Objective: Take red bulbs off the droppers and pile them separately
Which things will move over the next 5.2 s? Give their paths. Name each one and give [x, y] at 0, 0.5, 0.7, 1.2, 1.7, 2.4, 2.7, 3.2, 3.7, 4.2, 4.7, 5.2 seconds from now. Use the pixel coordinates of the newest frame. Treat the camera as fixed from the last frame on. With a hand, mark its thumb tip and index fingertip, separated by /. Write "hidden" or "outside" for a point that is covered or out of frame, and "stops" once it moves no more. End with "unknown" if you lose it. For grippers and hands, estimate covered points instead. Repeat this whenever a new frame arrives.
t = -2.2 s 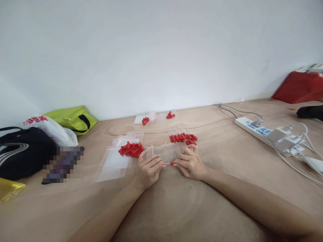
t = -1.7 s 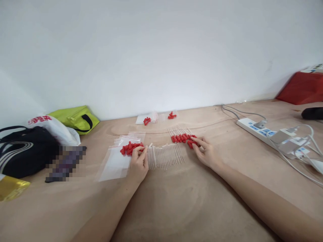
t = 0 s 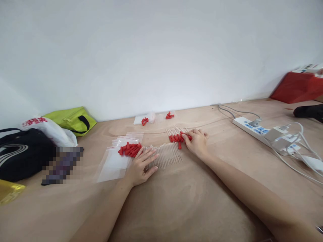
red rubber bulb: hidden [170, 159] [171, 159] [171, 162] [180, 158] [181, 146] hidden hidden hidden hidden hidden hidden
clear glass dropper tube: hidden [163, 160] [164, 160] [163, 163] [154, 163] [151, 152] hidden hidden hidden hidden hidden hidden
red rubber bulb: hidden hidden hidden hidden hidden hidden hidden [177, 138] [175, 155] [171, 162] [172, 163] [181, 146]
clear glass dropper tube: hidden hidden hidden hidden hidden hidden hidden hidden [164, 154] [163, 163] [163, 164] [153, 152]
left hand: [155, 166]/[159, 155] [162, 162]/[165, 159] [163, 162]/[166, 160] [162, 163]/[166, 164] [157, 163]/[161, 163] [152, 154]/[156, 152] [158, 157]/[159, 153] [160, 167]/[160, 155] [158, 160]/[160, 150] [163, 163]/[165, 164] [163, 165]/[165, 167] [154, 156]/[157, 152]
right hand: [184, 135]/[183, 136] [174, 159]/[170, 157] [171, 161]/[169, 158] [172, 162]/[172, 163] [181, 158]/[180, 160] [181, 147]/[184, 147] [181, 142]/[182, 144] [178, 138]/[176, 139] [179, 155]/[175, 154] [170, 163]/[169, 161] [172, 165]/[171, 164] [184, 146]/[181, 143]

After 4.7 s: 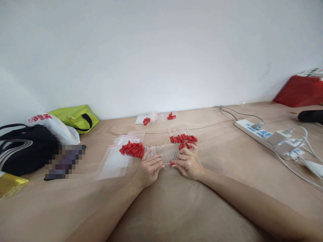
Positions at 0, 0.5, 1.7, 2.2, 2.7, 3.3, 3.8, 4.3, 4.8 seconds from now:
red rubber bulb: [172, 163] [182, 147] hidden hidden hidden hidden hidden hidden hidden
clear glass dropper tube: [164, 164] [154, 152] hidden hidden hidden hidden hidden hidden hidden
red rubber bulb: hidden hidden hidden [183, 138] [172, 160] [172, 164] [180, 159] [190, 145] hidden
clear glass dropper tube: hidden hidden hidden hidden [164, 162] [164, 165] [156, 163] [151, 151] hidden
left hand: [163, 165]/[166, 167] [154, 156]/[158, 152] [158, 170]/[162, 156] [157, 173]/[159, 153] [165, 163]/[168, 161] [165, 164]/[166, 166] [160, 162]/[162, 162] [150, 153]/[156, 146] [163, 163]/[163, 153]
right hand: [172, 165]/[172, 165] [185, 147]/[182, 144] [179, 137]/[182, 138] [184, 138]/[185, 140] [174, 162]/[173, 159] [174, 166]/[174, 166] [180, 159]/[180, 160] [189, 145]/[189, 144] [180, 148]/[186, 147]

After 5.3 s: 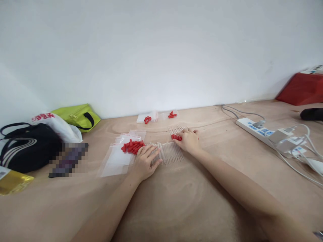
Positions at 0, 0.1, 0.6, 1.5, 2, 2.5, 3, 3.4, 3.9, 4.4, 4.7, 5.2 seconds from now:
red rubber bulb: hidden [177, 138] [175, 153] [173, 161] [174, 162] [181, 159] [189, 140] hidden hidden hidden hidden hidden
clear glass dropper tube: hidden hidden [165, 155] [165, 161] [166, 163] [156, 159] [155, 147] hidden hidden hidden hidden hidden
red rubber bulb: hidden hidden hidden hidden hidden hidden hidden hidden hidden hidden [175, 135] [175, 157]
left hand: [161, 159]/[161, 150] [159, 158]/[161, 150] [164, 158]/[166, 151] [165, 160]/[167, 163] [164, 161]/[167, 164] [158, 159]/[162, 161] [155, 152]/[160, 144] [165, 158]/[168, 153] [169, 167]/[170, 157] [164, 161]/[168, 156] [162, 159]/[166, 153] [168, 160]/[171, 156]
right hand: [174, 139]/[178, 139] [174, 138]/[177, 139] [180, 154]/[177, 152] [176, 162]/[177, 164] [177, 164]/[178, 165] [181, 160]/[182, 162] [192, 140]/[189, 139] [189, 143]/[188, 143] [187, 140]/[186, 141] [172, 136]/[174, 136] [175, 135]/[176, 135] [176, 158]/[175, 158]

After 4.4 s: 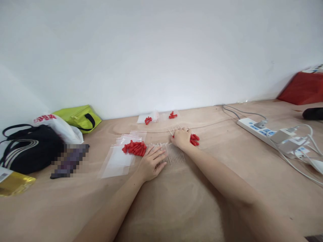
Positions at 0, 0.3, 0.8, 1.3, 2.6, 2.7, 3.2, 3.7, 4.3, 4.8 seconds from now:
red rubber bulb: hidden [175, 135] [176, 158] [174, 160] [183, 146] [183, 146] hidden hidden hidden hidden
red rubber bulb: hidden hidden hidden hidden hidden hidden hidden [180, 134] [175, 158] [176, 160]
clear glass dropper tube: hidden hidden hidden hidden hidden hidden hidden [172, 134] [168, 158] [168, 161]
left hand: [165, 162]/[169, 157] [163, 160]/[167, 154] [169, 161]/[171, 157] [167, 161]/[170, 161] [168, 160]/[169, 154] [170, 163]/[170, 155] [166, 163]/[167, 155] [160, 155]/[160, 143] [169, 159]/[171, 158] [166, 160]/[168, 162]
right hand: [173, 137]/[175, 136] [175, 135]/[176, 136] [177, 159]/[176, 159] [176, 160]/[176, 161] [185, 142]/[189, 143] [185, 142]/[189, 143] [177, 136]/[179, 138] [180, 136]/[179, 136] [175, 160]/[173, 156] [179, 160]/[178, 160]

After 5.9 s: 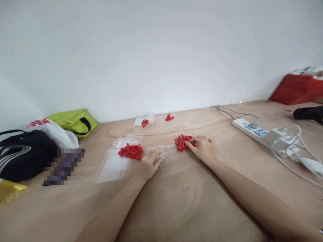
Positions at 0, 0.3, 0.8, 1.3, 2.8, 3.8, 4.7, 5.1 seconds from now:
red rubber bulb: hidden hidden hidden hidden [172, 165] [197, 142] hidden hidden
clear glass dropper tube: hidden hidden hidden hidden [165, 167] [152, 148] hidden hidden
left hand: [162, 158]/[162, 147] [165, 163]/[164, 154] [169, 164]/[167, 152] [166, 161]/[162, 147] [166, 164]/[168, 166] [149, 152]/[154, 145] [164, 165]/[162, 154] [164, 166]/[161, 154]
right hand: [187, 142]/[189, 144] [188, 141]/[189, 144] [177, 139]/[180, 141] [177, 136]/[177, 137] [174, 167]/[175, 168] [195, 141]/[195, 141] [196, 142]/[197, 146] [194, 137]/[196, 139]

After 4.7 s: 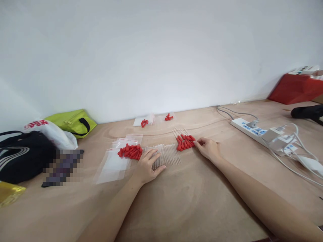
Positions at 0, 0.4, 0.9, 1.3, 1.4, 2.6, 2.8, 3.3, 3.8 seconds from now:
red rubber bulb: hidden [198, 138] [188, 143] [173, 162] [171, 164] [175, 167] [187, 150] [198, 140] [200, 142]
clear glass dropper tube: hidden hidden hidden [163, 164] [163, 164] [166, 167] [157, 162] [157, 148] hidden
left hand: [164, 165]/[162, 154] [163, 166]/[161, 154] [161, 160]/[158, 146] [166, 163]/[168, 163] [166, 164]/[167, 164] [162, 165]/[164, 167] [157, 161]/[159, 161] [156, 151]/[160, 148] [172, 162]/[168, 157]
right hand: [195, 141]/[196, 145] [193, 137]/[196, 139] [185, 143]/[184, 145] [171, 164]/[170, 161] [171, 165]/[171, 163] [177, 167]/[177, 168] [186, 152]/[184, 152] [200, 139]/[201, 140] [199, 142]/[200, 143]

